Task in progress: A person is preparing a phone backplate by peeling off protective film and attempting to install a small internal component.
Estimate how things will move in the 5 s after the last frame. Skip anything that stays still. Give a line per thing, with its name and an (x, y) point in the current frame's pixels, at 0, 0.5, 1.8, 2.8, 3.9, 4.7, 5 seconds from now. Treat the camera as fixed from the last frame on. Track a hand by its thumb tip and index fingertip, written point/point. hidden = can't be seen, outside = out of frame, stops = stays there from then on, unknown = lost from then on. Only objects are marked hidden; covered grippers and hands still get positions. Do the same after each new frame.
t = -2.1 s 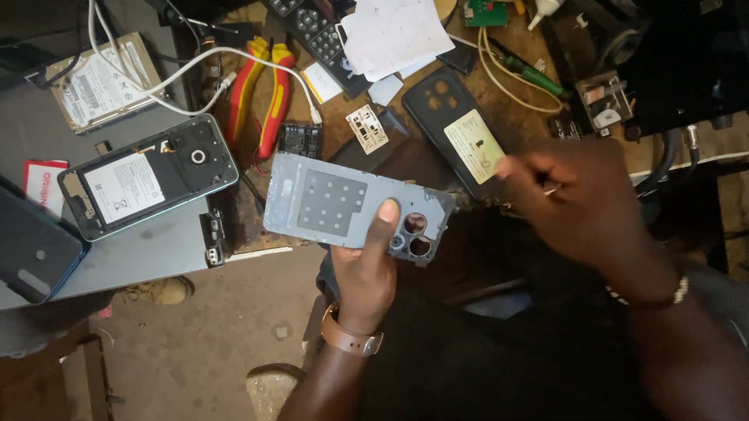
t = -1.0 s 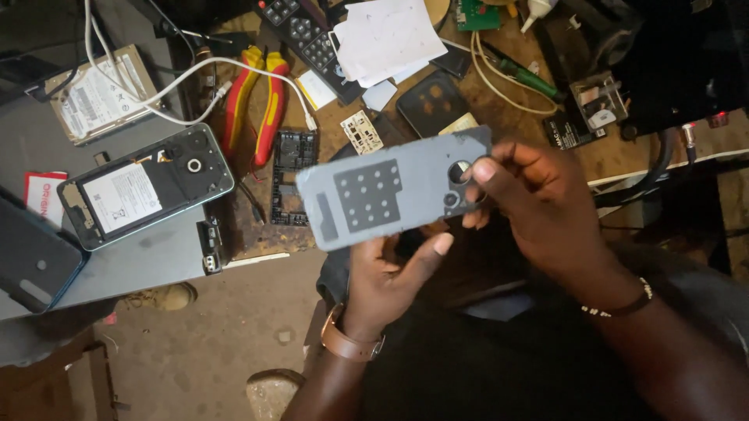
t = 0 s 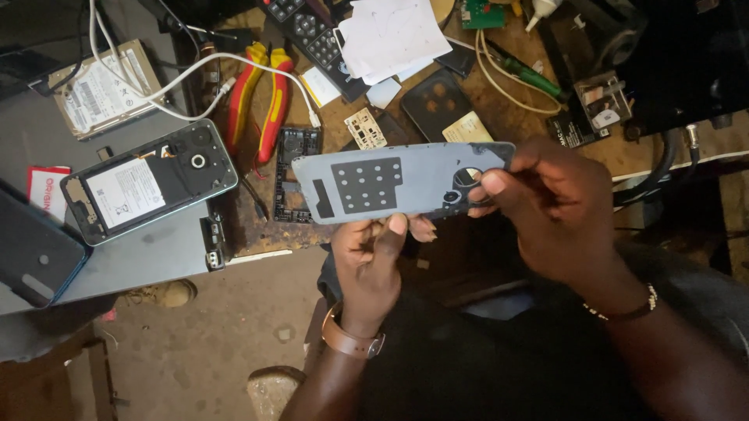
gray-blue phone backplate: (401, 182) (401, 188) (414, 226) (408, 224) (408, 241) (415, 244) (416, 244)
left hand: (398, 214)/(422, 217) (400, 215)/(416, 216) (417, 216)/(419, 231) (415, 210)/(416, 210) (384, 224)/(404, 149) (411, 229)/(418, 161) (414, 227)/(422, 161)
right hand: (488, 177)/(497, 187) (487, 184)/(499, 203) (467, 180)/(461, 193) (447, 239)/(454, 230) (539, 158)/(562, 149) (527, 154)/(535, 153) (537, 156)/(543, 155)

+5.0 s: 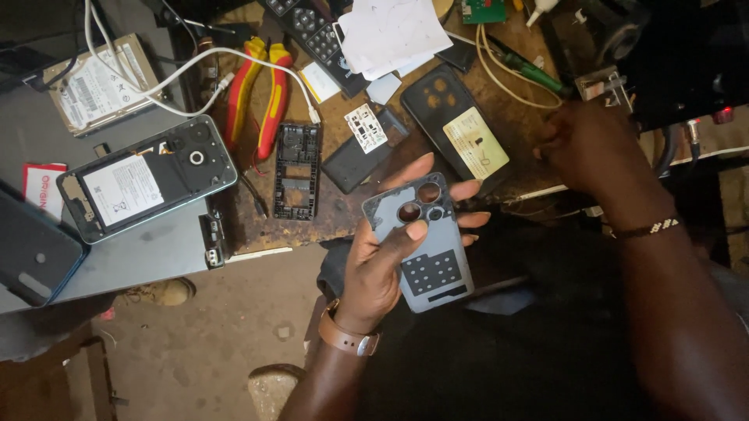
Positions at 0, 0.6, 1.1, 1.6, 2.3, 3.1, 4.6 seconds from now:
gray-blue phone backplate: (419, 242) (422, 244) (421, 242) (409, 228) (418, 233) (425, 241) (430, 245)
small metal razor blade: hidden hidden (551, 113) (455, 216) (462, 229) (471, 242) (470, 223)
left hand: (417, 225)/(424, 159) (420, 227)/(415, 147) (418, 224)/(423, 157) (406, 203)/(414, 186) (421, 212)/(428, 193) (432, 216)/(440, 200) (434, 219)/(440, 213)
right hand: (539, 153)/(544, 152) (522, 159)/(558, 170) (564, 120)/(575, 114) (461, 215)/(459, 210) (456, 218)/(464, 222) (463, 230)/(475, 241) (465, 205)/(479, 216)

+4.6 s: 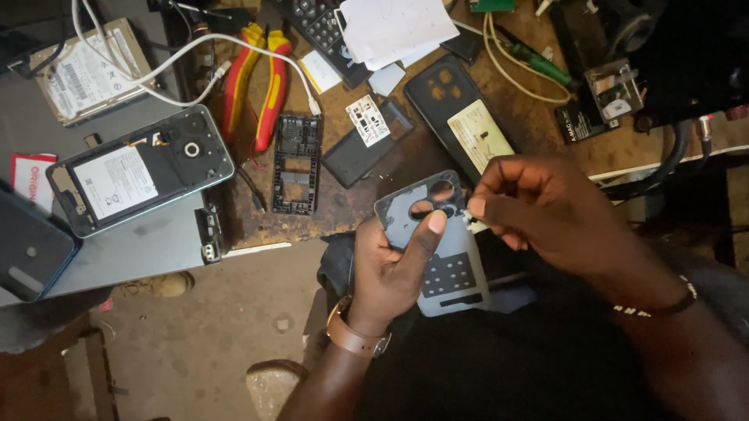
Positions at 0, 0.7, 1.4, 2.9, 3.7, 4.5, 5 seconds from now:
gray-blue phone backplate: (433, 243) (416, 233) (417, 224) (426, 231) (420, 228) (430, 234) (422, 231)
small metal razor blade: (474, 221) (486, 94) stops
left hand: (438, 217)/(444, 210) (414, 207)/(413, 207) (427, 206)/(425, 217) (432, 208)/(433, 205) (425, 209)/(426, 200) (441, 215)/(442, 226) (434, 211)/(442, 207)
right hand: (470, 202)/(483, 214) (529, 111)/(534, 76) (436, 189)/(440, 183) (440, 196)/(448, 193) (452, 193)/(446, 179) (456, 208)/(469, 210) (449, 205)/(443, 198)

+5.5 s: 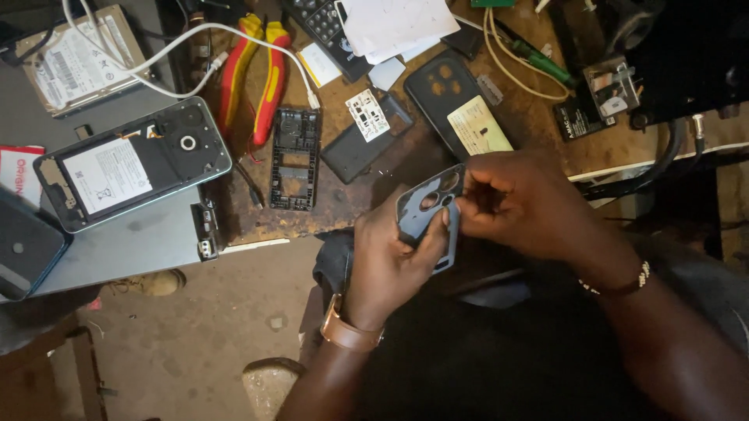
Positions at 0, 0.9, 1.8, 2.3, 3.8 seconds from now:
left hand: (446, 213)/(435, 218) (438, 209)/(426, 207) (445, 215)/(426, 223) (426, 203)/(426, 206) (438, 209)/(426, 211)
right hand: (462, 209)/(478, 210) (467, 197)/(451, 188) (454, 211)/(474, 215) (465, 187)/(461, 190) (453, 205)/(466, 200)

